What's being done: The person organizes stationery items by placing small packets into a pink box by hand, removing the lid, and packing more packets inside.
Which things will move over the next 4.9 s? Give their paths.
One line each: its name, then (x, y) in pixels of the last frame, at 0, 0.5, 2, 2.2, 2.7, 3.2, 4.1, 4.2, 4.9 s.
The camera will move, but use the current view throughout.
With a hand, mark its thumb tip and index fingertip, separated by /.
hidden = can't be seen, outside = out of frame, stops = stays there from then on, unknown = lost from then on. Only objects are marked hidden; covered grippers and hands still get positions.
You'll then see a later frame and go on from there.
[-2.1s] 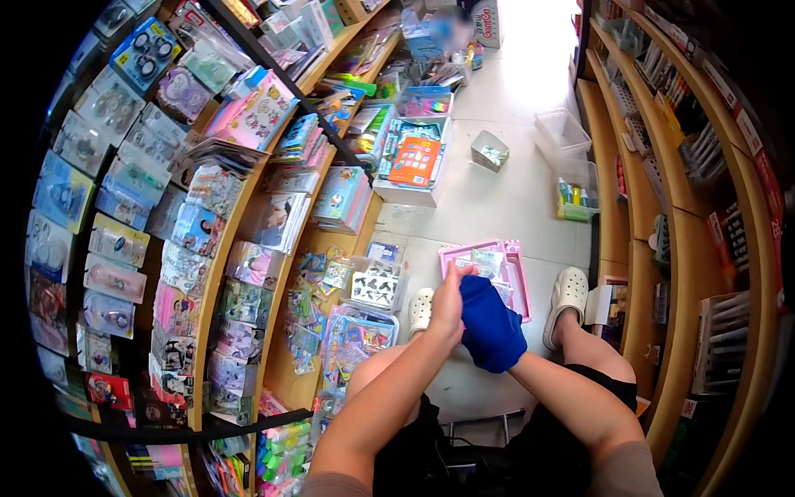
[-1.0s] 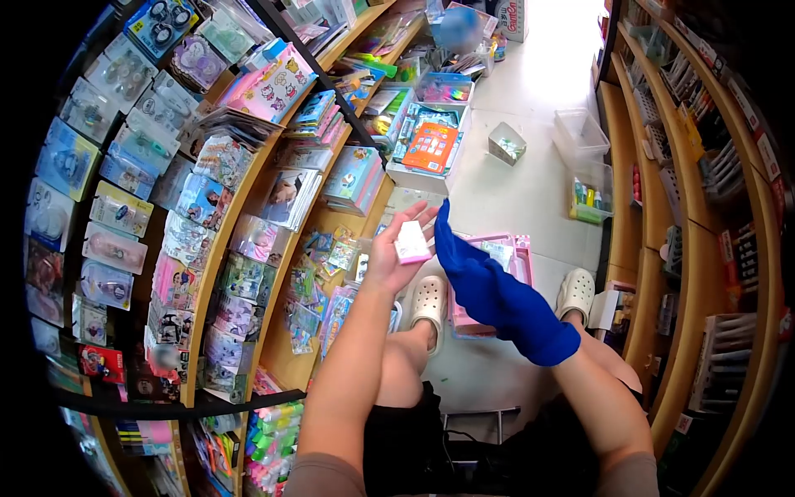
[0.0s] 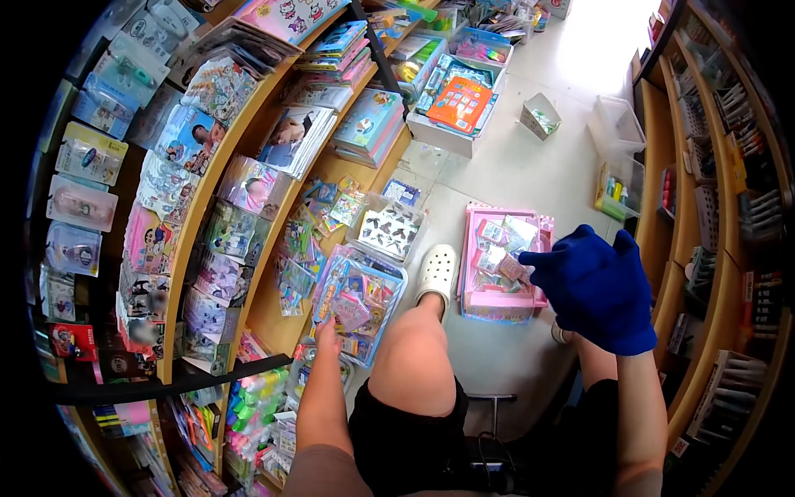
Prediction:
small pink stationery packet: hidden hidden hidden (499, 279) (503, 280) (585, 265) (576, 228) (548, 209) (353, 287)
left hand: (334, 317)/(328, 317) (439, 233)/(433, 228) (489, 279)/(493, 263) (492, 278)/(492, 263) (507, 288)/(494, 270) (587, 249)/(596, 247) (598, 221)/(583, 216) (566, 202)/(557, 210) (360, 299)/(333, 288)
right hand: (569, 278)/(551, 266) (619, 256)/(619, 252) (609, 245)/(615, 228) (608, 249)/(617, 231) (613, 247)/(624, 225) (589, 273)/(598, 254) (597, 287)/(594, 272) (609, 291)/(611, 286) (609, 272)/(607, 263)

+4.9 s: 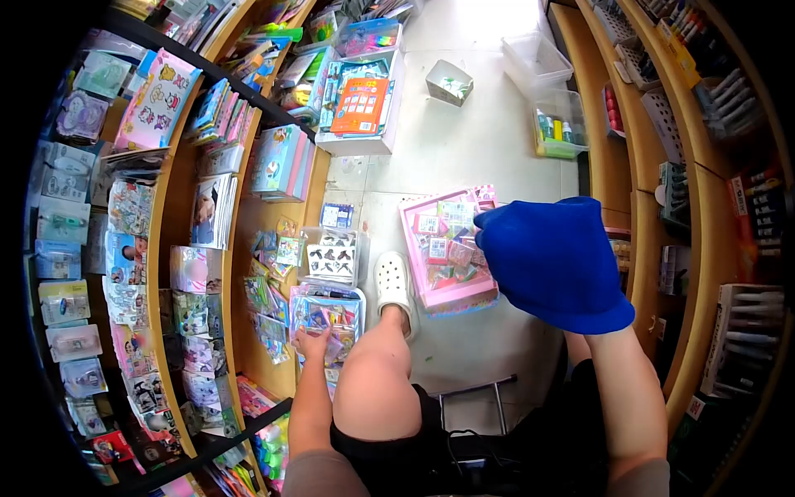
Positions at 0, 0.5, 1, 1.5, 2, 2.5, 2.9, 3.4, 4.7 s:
small labeled stationery packet: hidden hidden hidden (464, 271) (467, 271) (509, 264) (573, 254) (529, 217) hidden
left hand: (326, 331)/(300, 329) (388, 251)/(380, 244) (469, 254)/(468, 248) (453, 277)/(450, 269) (460, 272)/(463, 263) (518, 211)/(533, 205) (583, 263)/(591, 240) (527, 202)/(508, 191) (403, 250)/(398, 247)
right hand: (516, 258)/(510, 249) (527, 244)/(519, 232) (571, 223)/(563, 211) (556, 229)/(548, 222) (534, 230)/(524, 225) (521, 243)/(524, 224) (577, 213)/(564, 214) (505, 273)/(503, 254) (536, 245)/(531, 231)

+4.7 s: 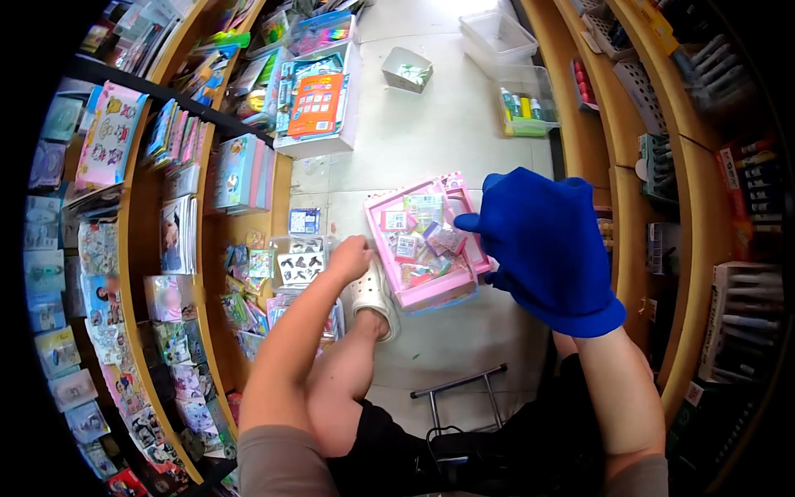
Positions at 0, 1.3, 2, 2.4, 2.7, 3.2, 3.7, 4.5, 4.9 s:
small pink stationery packet: (406, 247) (503, 234) (300, 291) (291, 345) hidden hidden hidden hidden hidden
small pink stationery packet: (394, 220) (394, 220) (394, 220) (394, 220) (394, 220) (394, 220) (394, 220) (440, 220) (482, 220)
left hand: (369, 252)/(364, 250) (511, 228)/(508, 222) (295, 283)/(292, 287) (284, 343)/(286, 346) (280, 354)/(280, 357) (308, 327)/(298, 312) (325, 331)/(315, 315) (400, 234)/(397, 217) (470, 219)/(476, 195)
right hand: (501, 246)/(493, 231) (509, 223)/(510, 210) (490, 248)/(486, 248) (466, 265)/(455, 258) (456, 260)/(445, 251) (487, 252)/(479, 246) (501, 243)/(492, 235) (521, 226)/(506, 216) (510, 227)/(510, 208)

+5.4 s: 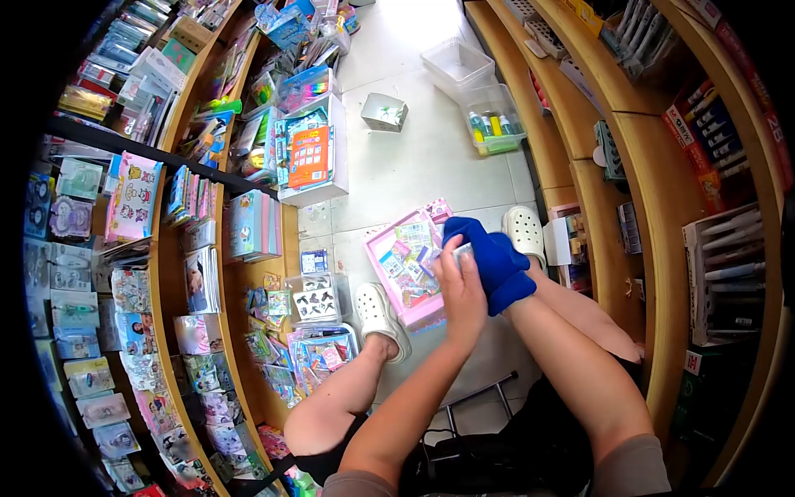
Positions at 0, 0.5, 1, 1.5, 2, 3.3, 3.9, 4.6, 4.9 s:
small pink stationery packet: (461, 253) (365, 254) (318, 357) (331, 356) stops
small white-backed packet: hidden hidden hidden hidden hidden (430, 262) (444, 243) (498, 268) (352, 268)
left hand: (463, 253)/(455, 238) (366, 248)/(361, 258) (311, 354)/(306, 359) (333, 318)/(327, 315) (451, 259)/(451, 250) (438, 263)/(431, 261) (452, 237)/(447, 234) (492, 269)/(487, 267) (344, 256)/(344, 256)
right hand: (462, 240)/(456, 244) (435, 266)/(439, 268) (431, 265)/(424, 258) (447, 248)/(443, 244) (471, 225)/(467, 213) (450, 242)/(450, 235) (453, 228)/(436, 229) (516, 199)/(503, 222) (505, 192)/(487, 217)

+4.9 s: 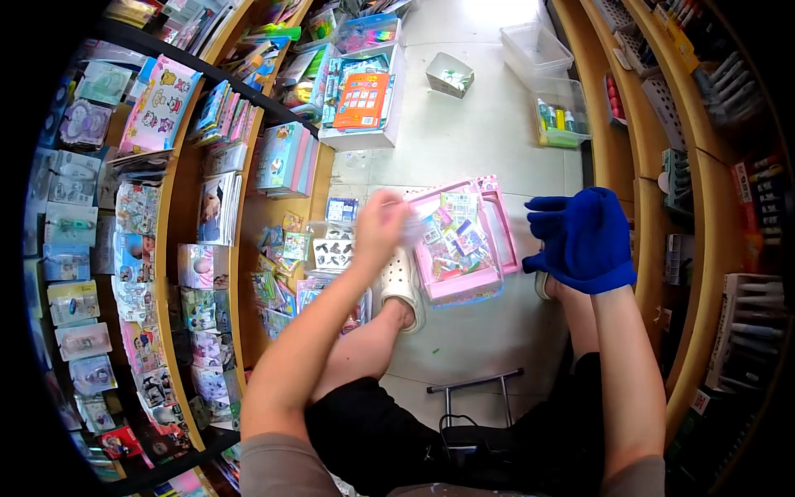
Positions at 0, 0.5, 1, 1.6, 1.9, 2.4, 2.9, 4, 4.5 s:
small white-backed packet: (409, 226) (312, 321) hidden hidden hidden hidden hidden hidden hidden
flat green sticker packet: (458, 206) (458, 206) (458, 206) (464, 208) (455, 176) (447, 221) (526, 282) (375, 230) hidden
left hand: (403, 210)/(401, 211) (300, 312)/(299, 316) (363, 255)/(359, 249) (458, 209)/(459, 197) (444, 192)/(440, 188) (424, 235)/(425, 210) (527, 257)/(538, 238) (365, 223)/(345, 226) (271, 276)/(264, 275)
right hand: (595, 189)/(576, 209) (577, 186)/(546, 199) (581, 187)/(555, 194) (574, 213)/(584, 187) (615, 191)/(607, 205) (576, 197)/(562, 213) (545, 213)/(554, 189) (494, 293)/(488, 270) (489, 267)/(480, 254)

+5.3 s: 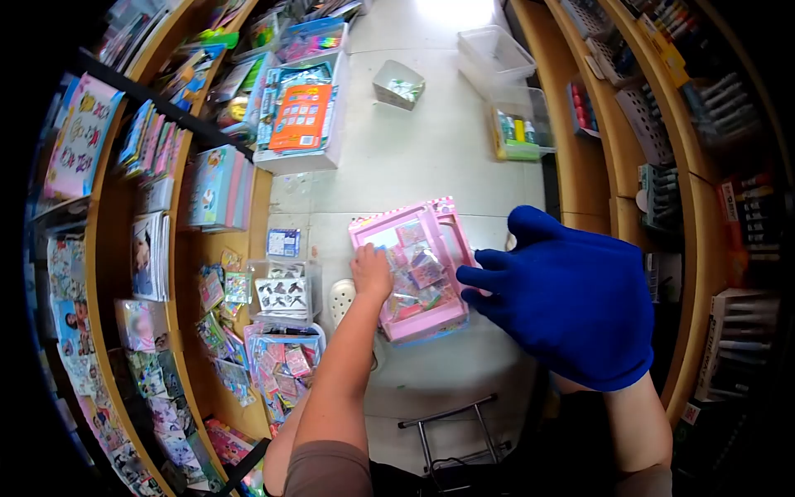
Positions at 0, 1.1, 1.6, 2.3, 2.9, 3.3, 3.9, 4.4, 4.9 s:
small blue and white packet: (371, 252) hidden (503, 309) (262, 342) hidden hidden hidden hidden hidden
small clear stationery packet: hidden hidden hidden hidden hidden hidden (406, 309) (422, 308) (487, 377)
left hand: (389, 275)/(381, 256) (494, 319)/(514, 291) (525, 316)/(494, 312) (250, 347)/(249, 340) (275, 341)/(272, 343) (408, 309)/(408, 303) (427, 332)/(415, 314) (421, 304)/(418, 299) (479, 366)/(501, 347)
right hand: (527, 322)/(527, 319) (519, 317)/(528, 312) (515, 327)/(523, 284) (607, 295)/(541, 293) (500, 343)/(488, 331) (539, 301)/(528, 293) (539, 284)/(524, 276) (518, 273)/(517, 271) (475, 335)/(479, 323)

